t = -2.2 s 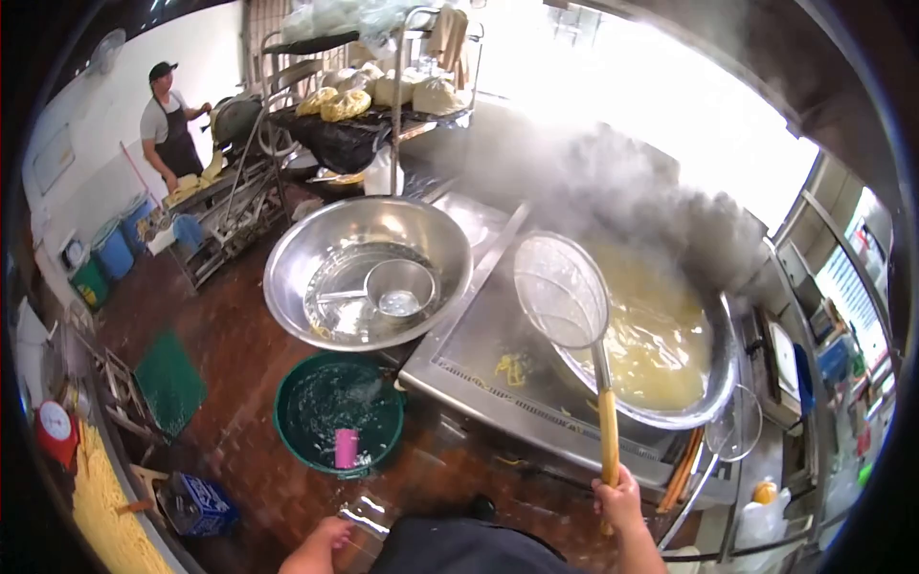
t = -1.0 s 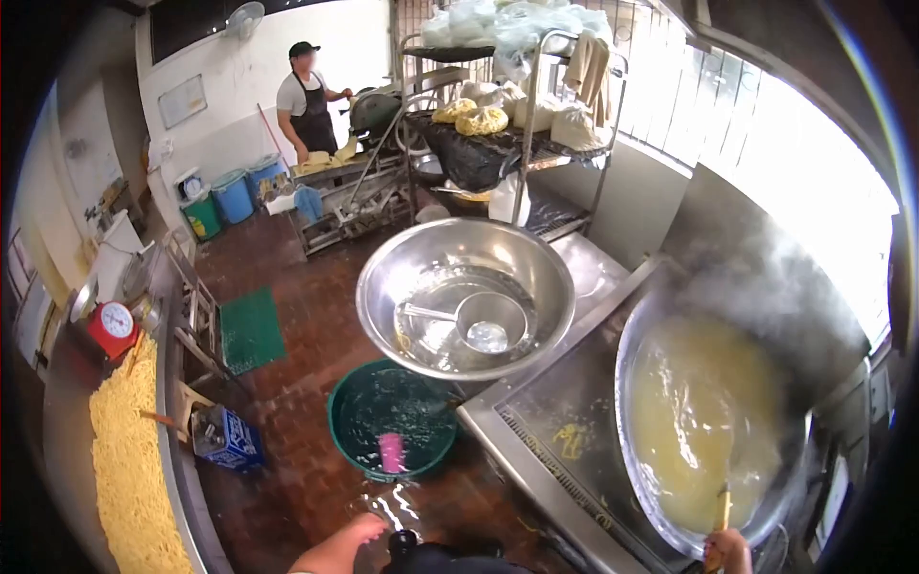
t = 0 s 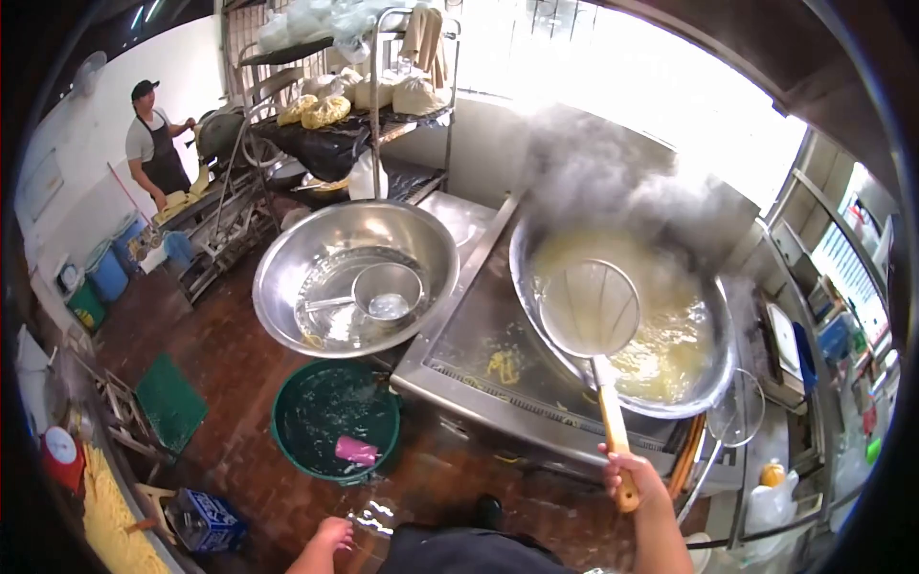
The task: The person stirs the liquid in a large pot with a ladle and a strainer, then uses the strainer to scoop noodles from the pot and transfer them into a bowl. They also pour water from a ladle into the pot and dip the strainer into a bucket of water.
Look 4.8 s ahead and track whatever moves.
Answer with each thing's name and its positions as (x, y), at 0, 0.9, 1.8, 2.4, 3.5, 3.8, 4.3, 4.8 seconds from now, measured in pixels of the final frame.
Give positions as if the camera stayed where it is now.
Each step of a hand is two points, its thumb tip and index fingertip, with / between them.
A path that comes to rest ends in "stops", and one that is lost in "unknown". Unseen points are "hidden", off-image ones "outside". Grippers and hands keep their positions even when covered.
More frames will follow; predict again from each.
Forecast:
large mesh strainer with wooden handle: (599, 353) (574, 346) (719, 301) (641, 302) (566, 338) (550, 347) (572, 349) (583, 322)
left hand: (350, 523)/(352, 526) (354, 538)/(355, 541) (383, 518)/(384, 522) (399, 527)/(399, 529) (355, 548)/(357, 552) (353, 534)/(355, 537) (347, 532)/(347, 537) (366, 521)/(364, 525)
right hand: (616, 456)/(605, 449) (591, 477)/(597, 462) (710, 350)/(707, 354) (633, 332)/(635, 335) (596, 443)/(583, 431) (552, 481)/(559, 463) (588, 482)/(596, 466) (599, 468)/(601, 455)

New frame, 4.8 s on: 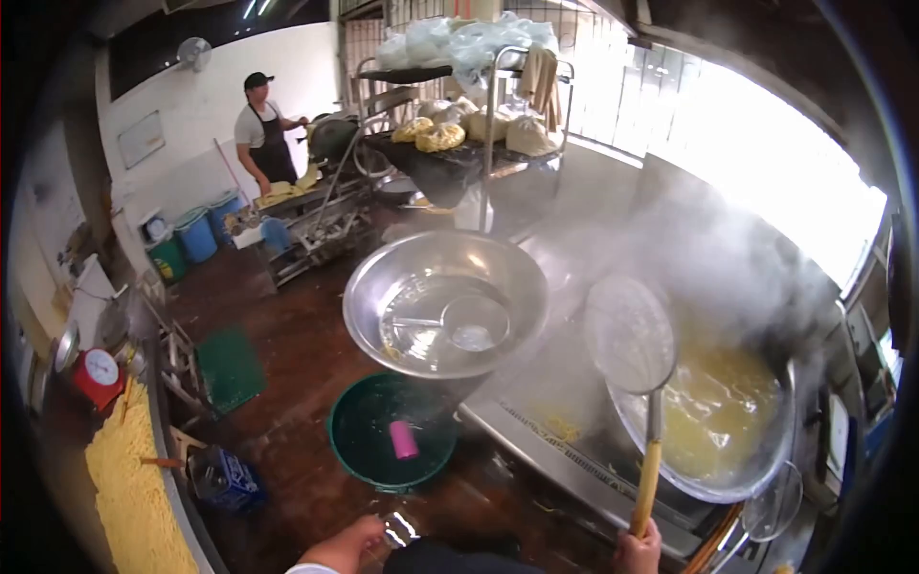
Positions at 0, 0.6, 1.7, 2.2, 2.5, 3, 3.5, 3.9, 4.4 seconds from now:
large mesh strainer with wooden handle: (653, 390) (797, 381) (667, 422) (659, 431) (650, 432) (616, 436) (633, 417) (750, 389) (754, 400)
left hand: (389, 528)/(385, 532) (410, 523)/(404, 531) (389, 538)/(387, 543) (381, 526)/(381, 530) (376, 524)/(371, 531) (378, 529)/(378, 533) (387, 525)/(387, 529) (405, 514)/(401, 519) (407, 542)/(406, 549)
right hand: (627, 534)/(633, 522) (767, 432)/(767, 436) (675, 468)/(672, 467) (642, 519)/(636, 509) (622, 548)/(621, 533) outside/(611, 559) (621, 551)/(635, 536) (717, 483)/(723, 475) (734, 425)/(732, 432)

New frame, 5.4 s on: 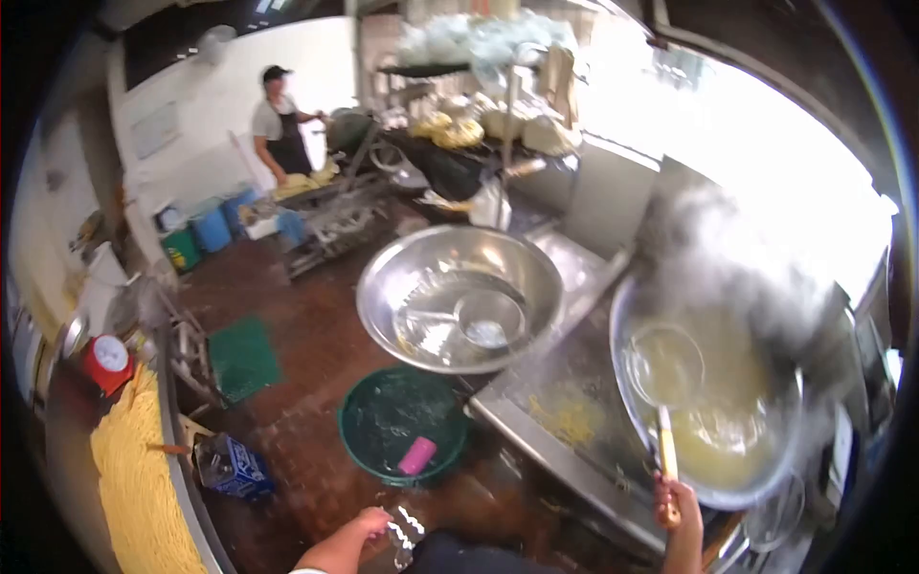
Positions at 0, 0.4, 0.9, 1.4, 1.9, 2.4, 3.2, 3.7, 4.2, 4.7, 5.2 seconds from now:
large mesh strainer with wooden handle: (663, 409) (666, 433) (638, 428) (649, 417) (789, 411) (753, 435) (669, 431) (643, 424) (640, 421) stops
left hand: (392, 515)/(390, 521) (369, 541)/(367, 546) (386, 506)/(386, 508) (372, 532)/(370, 536) (427, 507)/(425, 511) (419, 531)/(415, 536) (382, 538)/(381, 542) (379, 525)/(374, 530) (369, 533)/(368, 536) (386, 526)/(382, 532) (429, 497)/(421, 502)
right hand: (669, 476)/(660, 473) (627, 537)/(628, 530) (596, 558)/(613, 547) (625, 541)/(636, 533) (755, 467)/(756, 468) (742, 476)/(742, 481) (679, 503)/(670, 500) (602, 540)/(607, 532) (607, 551)/(618, 543) (607, 543)/(609, 538) (607, 528)/(601, 540)

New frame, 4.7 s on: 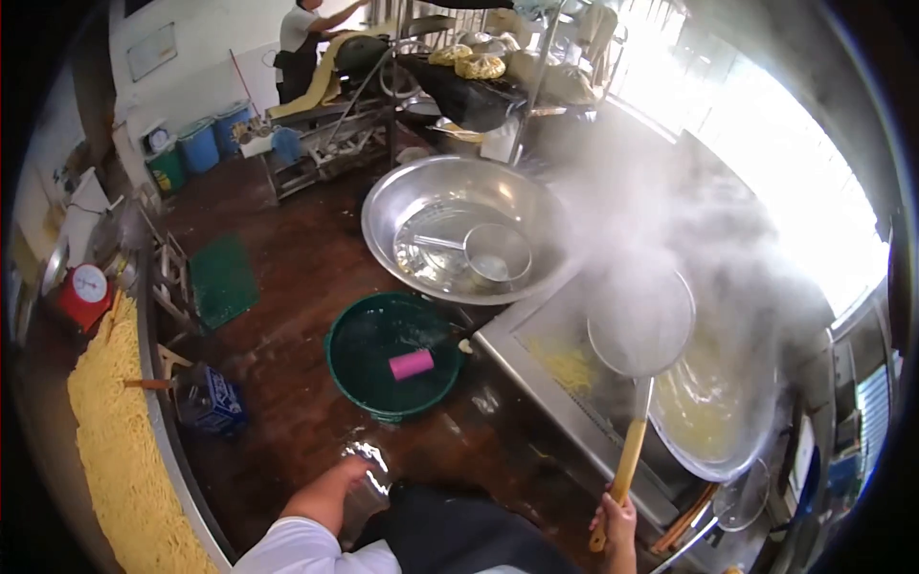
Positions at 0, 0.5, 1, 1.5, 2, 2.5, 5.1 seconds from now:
large mesh strainer with wooden handle: (645, 377) (641, 377) (633, 380) (635, 381) (633, 366) (630, 348) (635, 356)
left hand: (374, 464)/(369, 470) (424, 434)/(413, 439) (456, 328)/(446, 333) (468, 304)/(459, 301) unknown
right hand: (607, 493)/(608, 489) (610, 478)/(602, 489) (592, 474)/(578, 482) (589, 471)/(575, 477) unknown

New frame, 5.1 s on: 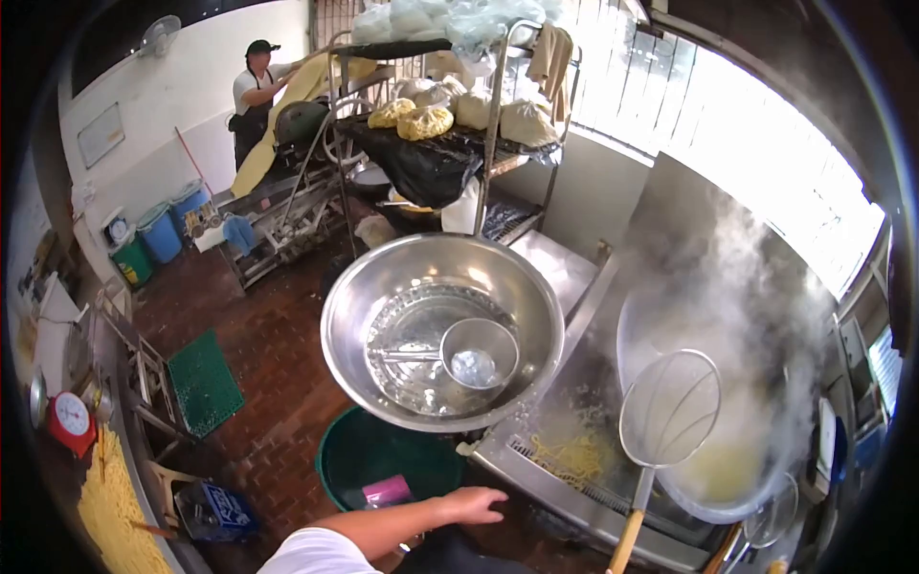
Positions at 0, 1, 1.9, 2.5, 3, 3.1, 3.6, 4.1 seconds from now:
large mesh strainer with wooden handle: (649, 465) (661, 481) (660, 467) (765, 402) (794, 407) (777, 407) (723, 410) (701, 439)
left hand: (500, 516)/(504, 495) outside outside outside outside outside outside outside
right hand: (613, 573)/outside outside outside (714, 515)/(712, 517) (762, 460)/(762, 463) (751, 454)/(751, 456) (711, 439)/(713, 442) (702, 493)/(699, 495)

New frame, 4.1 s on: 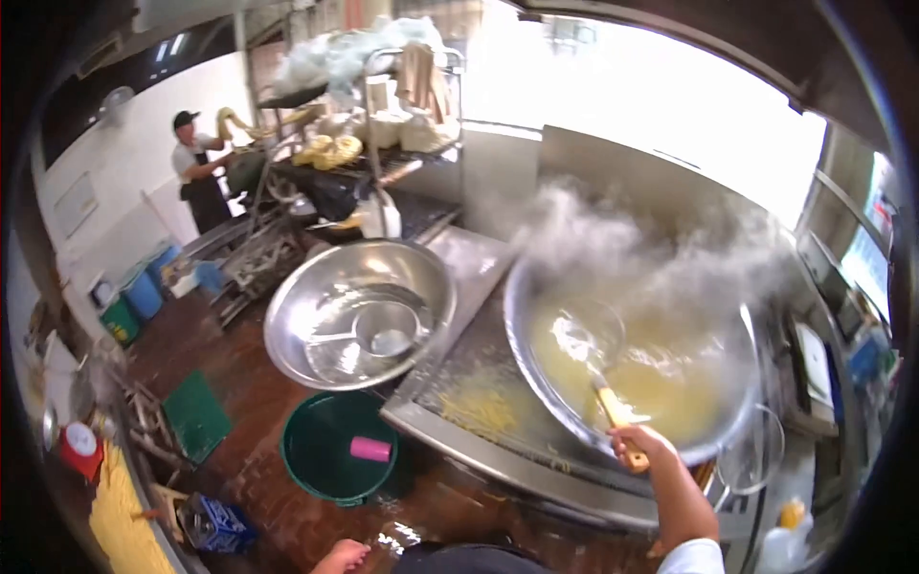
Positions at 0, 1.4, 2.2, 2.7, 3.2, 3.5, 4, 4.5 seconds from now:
large mesh strainer with wooden handle: (595, 370) (682, 353) (660, 407) (602, 429) (560, 406) (541, 399) (594, 351) (755, 329)
left hand: (370, 543)/(365, 551) (373, 553)/(371, 556) (393, 562)/(391, 565) (365, 553)/(365, 555) (359, 554)/(359, 556) (354, 556)/(352, 562) (362, 552)/(359, 559) (373, 537)/(372, 543)
right hand: (614, 429)/(613, 432) (668, 464)/(673, 461) (671, 467)/(675, 467) (638, 505)/(628, 502) (550, 532)/(558, 522) (543, 535)/(554, 523) (606, 493)/(608, 486) (736, 395)/(738, 393)

